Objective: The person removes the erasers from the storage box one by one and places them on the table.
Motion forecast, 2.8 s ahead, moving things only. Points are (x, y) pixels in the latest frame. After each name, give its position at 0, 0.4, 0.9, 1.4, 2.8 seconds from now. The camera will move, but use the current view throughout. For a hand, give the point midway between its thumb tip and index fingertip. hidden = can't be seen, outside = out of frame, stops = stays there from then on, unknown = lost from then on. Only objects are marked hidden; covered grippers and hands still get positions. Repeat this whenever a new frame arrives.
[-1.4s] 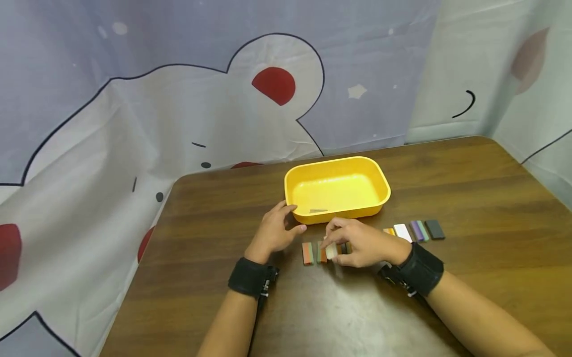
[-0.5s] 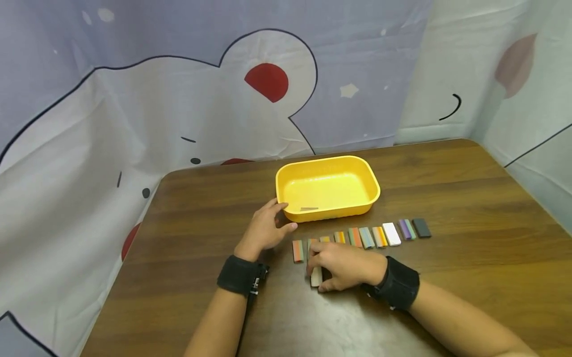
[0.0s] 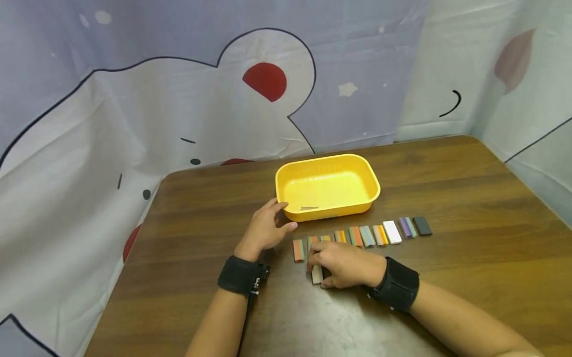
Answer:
right hand: (312, 278) (313, 275) (310, 275) (316, 222) (317, 208)

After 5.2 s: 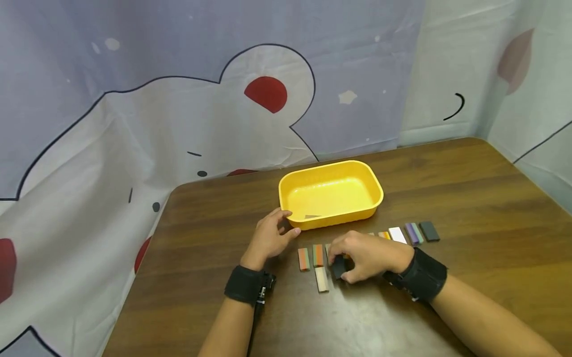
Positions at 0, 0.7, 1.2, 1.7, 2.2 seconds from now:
black eraser: (338, 267) (344, 280) (342, 283) (341, 280) (339, 279)
right hand: (333, 269) (337, 286) (337, 284) (330, 272) (318, 211)

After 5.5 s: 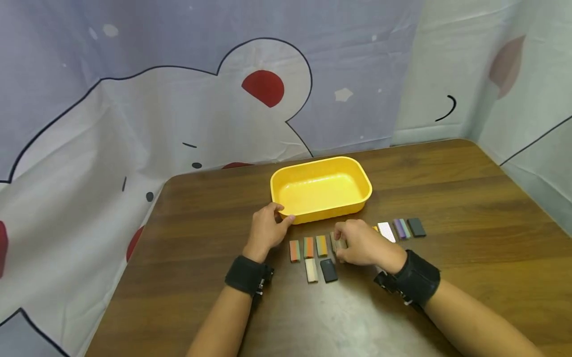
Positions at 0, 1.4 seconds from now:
gray-green eraser: (337, 245) (342, 263)
right hand: (333, 246) (335, 259)

